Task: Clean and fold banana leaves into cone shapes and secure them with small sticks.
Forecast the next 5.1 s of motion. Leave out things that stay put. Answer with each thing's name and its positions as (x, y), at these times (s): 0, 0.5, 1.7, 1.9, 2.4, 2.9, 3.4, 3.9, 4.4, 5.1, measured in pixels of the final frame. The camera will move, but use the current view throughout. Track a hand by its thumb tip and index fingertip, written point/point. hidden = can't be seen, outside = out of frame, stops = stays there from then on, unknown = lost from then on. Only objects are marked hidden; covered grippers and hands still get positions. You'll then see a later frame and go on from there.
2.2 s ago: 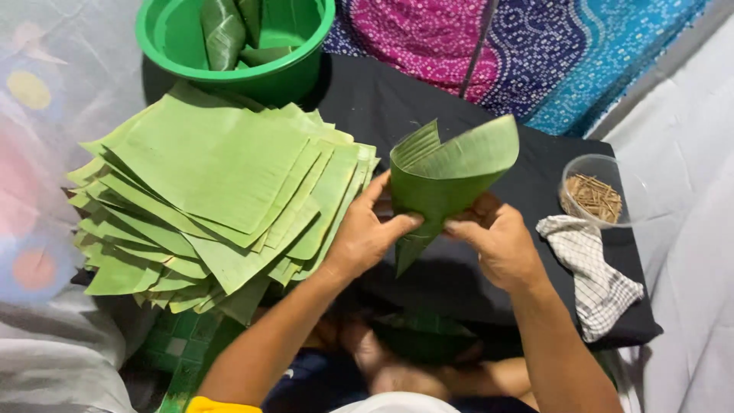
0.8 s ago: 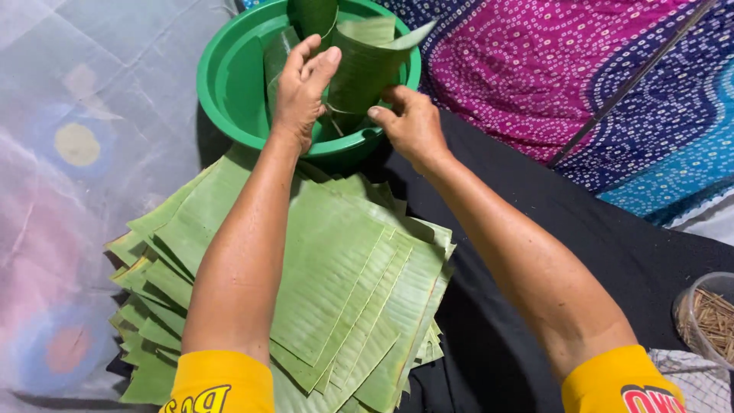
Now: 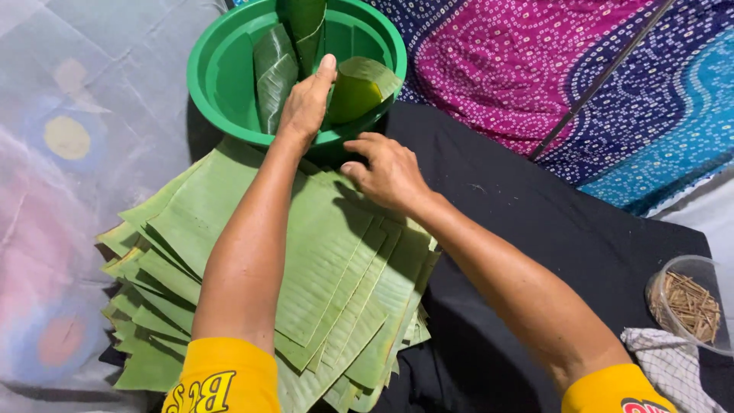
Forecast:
banana leaf sheet: (304, 247) (304, 247) (269, 236) (269, 237) (319, 267) (546, 328) (558, 352) (544, 315) (535, 342) (509, 356)
left hand: (325, 59)/(335, 76) (320, 91)/(319, 103) (203, 186)/(191, 165) (200, 187)/(190, 165) (227, 209)/(219, 184) (420, 295)/(414, 249) (457, 326)/(451, 288) outside/(529, 394) (452, 369)/(455, 340) (425, 359)/(429, 328)
right hand: (346, 169)/(349, 144) (376, 192)/(380, 177) (360, 230)/(360, 216) (345, 237)/(347, 231) (412, 254)/(407, 246) (613, 323)/(612, 309) (621, 361)/(622, 351) (600, 382)/(612, 374) (596, 397)/(584, 377) (599, 393)/(588, 373)

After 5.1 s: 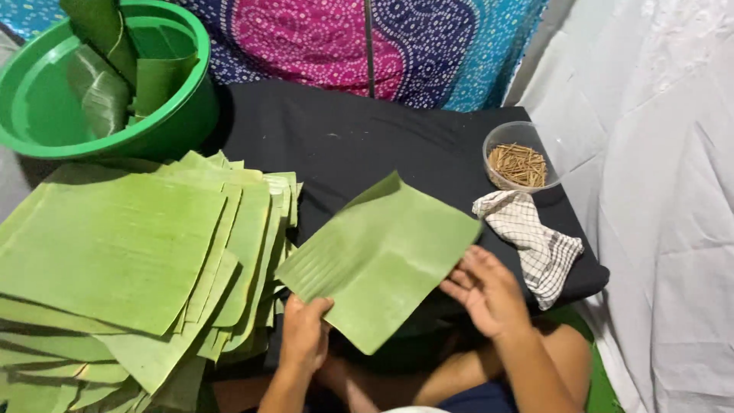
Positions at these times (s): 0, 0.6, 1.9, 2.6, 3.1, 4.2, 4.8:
banana leaf sheet: (381, 259) (418, 243) (402, 247) (415, 239) (435, 232) (414, 236) (432, 227)
white checkered cloth: (532, 241) (532, 241) (537, 243) (540, 226) (363, 259) (464, 212) (401, 250)
left hand: (329, 297)/(329, 272) (342, 251)/(321, 208) (380, 244)/(359, 219) (342, 230)/(319, 196) (334, 230)/(329, 216) (339, 234)/(334, 221) (341, 234)/(337, 221)
right hand: (470, 260)/(462, 250) (495, 270)/(490, 253) (478, 224)/(486, 204) (544, 210)/(548, 193) (342, 258)/(335, 228) (438, 207)/(450, 180) (371, 251)/(373, 216)

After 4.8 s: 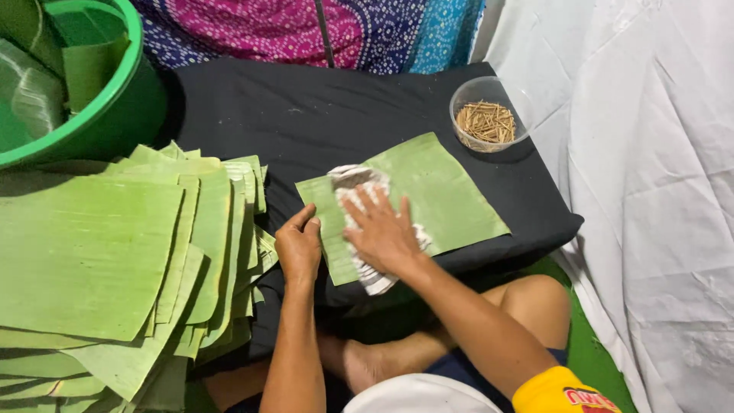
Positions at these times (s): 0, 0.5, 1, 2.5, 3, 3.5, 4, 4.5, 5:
banana leaf sheet: (407, 201) (396, 209) (388, 194) (382, 191) (369, 206) (375, 200) stops
white checkered cloth: (374, 227) (476, 209) (494, 192) (375, 236) (414, 206) (368, 173) (385, 189) (406, 196) (421, 210)
left hand: (315, 217)/(310, 204) (315, 218)/(310, 204) (302, 174)/(299, 155) (342, 270)/(320, 242) stops
right hand: (346, 232)/(345, 196) (456, 211)/(452, 178) (501, 187)/(501, 165) (351, 246)/(345, 211) (387, 219)/(383, 191) (343, 186)/(340, 158) (352, 191)/(360, 163) (366, 199)/(380, 166) (384, 211)/(389, 177)

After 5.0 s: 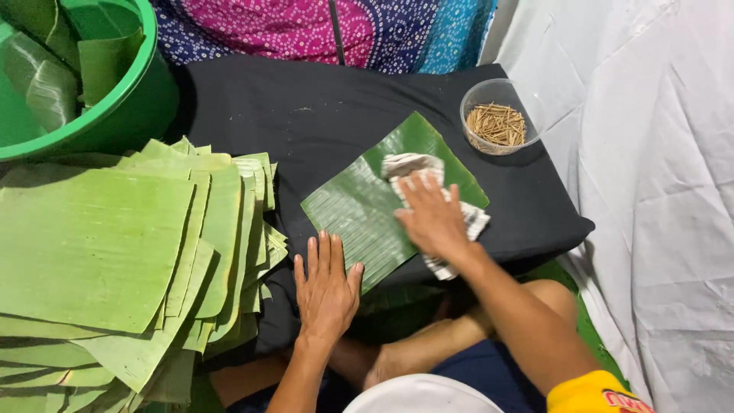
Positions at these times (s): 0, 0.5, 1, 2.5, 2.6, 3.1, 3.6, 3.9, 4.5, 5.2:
banana leaf sheet: (390, 201) (404, 202) (421, 202) (403, 220) (402, 219) (393, 222) (385, 227) (387, 227) (398, 229) (398, 202)
white checkered cloth: (434, 212) (523, 196) (549, 215) stops
left hand: (357, 266)/(332, 237) (381, 311)/(357, 242) (336, 244)/(339, 229) (400, 232)/(377, 197) (399, 227)/(377, 194) (359, 193)/(359, 181) (361, 202)/(392, 185) (370, 194)/(386, 183) (379, 220)/(382, 199) (376, 205)/(376, 180)
right hand: (395, 212)/(401, 179) (526, 194)/(506, 176) (492, 228)/(490, 185) (450, 206)/(445, 181) (451, 206)/(444, 180) (461, 227)/(429, 206) (446, 245)/(417, 228) (471, 236)/(439, 214) (460, 188)/(436, 175) (449, 228)/(430, 217)

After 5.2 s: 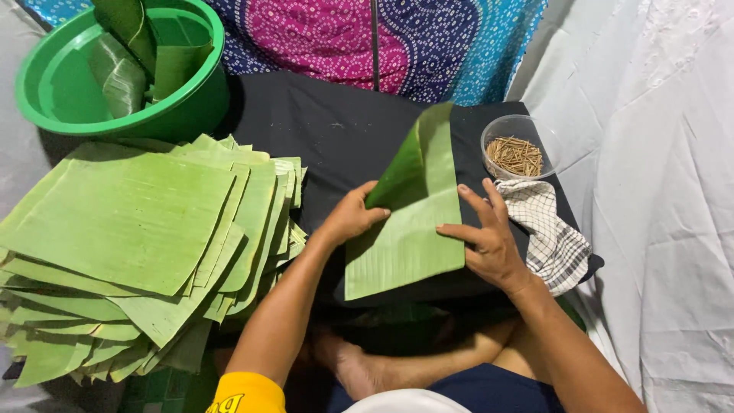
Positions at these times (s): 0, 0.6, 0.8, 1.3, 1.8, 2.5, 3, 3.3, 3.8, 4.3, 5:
banana leaf sheet: (409, 212) (424, 217) (421, 216) (401, 187) (407, 170) (391, 210) (386, 215) (381, 218) (384, 216) (385, 217) (378, 234)
left hand: (389, 213)/(392, 191) (409, 225)/(418, 213) (406, 233)/(421, 233) (416, 218)/(383, 190) (404, 224)/(400, 200) (377, 183)/(357, 160) (370, 189)/(333, 164) (367, 209)/(340, 174) (378, 194)/(348, 165) (381, 230)/(380, 221) (376, 217)/(375, 218)
right hand: (455, 241)/(438, 228) (457, 203)/(463, 201) (461, 205)/(467, 199) (440, 221)/(434, 200) (404, 253)/(430, 206) (437, 252)/(425, 219) (440, 259)/(416, 224) (437, 258)/(412, 225) (424, 257)/(403, 219) (438, 254)/(417, 213) (422, 250)/(409, 215)

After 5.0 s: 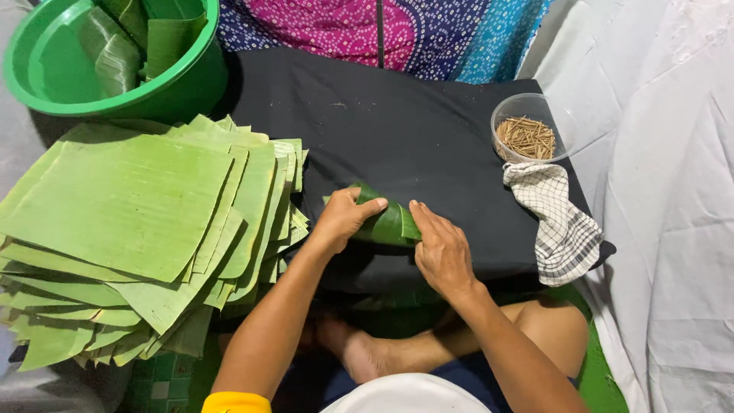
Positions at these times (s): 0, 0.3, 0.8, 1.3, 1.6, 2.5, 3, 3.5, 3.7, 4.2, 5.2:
banana leaf sheet: (385, 220) (383, 223) (385, 225) (384, 223) (380, 209) (379, 204) (389, 209) (426, 194) (454, 179) (477, 169) (470, 174)
left hand: (383, 202)/(382, 204) (392, 226)/(391, 216) (398, 232)/(395, 221) (400, 233)/(394, 223) (393, 220)/(388, 204) (384, 216)/(379, 203) (394, 220)/(389, 208) (435, 208)/(427, 196) (463, 191)/(454, 183) (487, 183)/(483, 174) (482, 185)/(478, 179)
right hand: (430, 237)/(417, 201) (422, 242)/(410, 206) (412, 246)/(407, 210) (397, 255)/(411, 210) (426, 232)/(428, 202) (487, 206)/(470, 200) (456, 223)/(450, 216) (513, 202)/(514, 194) (561, 165)/(563, 161) (539, 147)/(535, 145) (534, 133)/(535, 130)

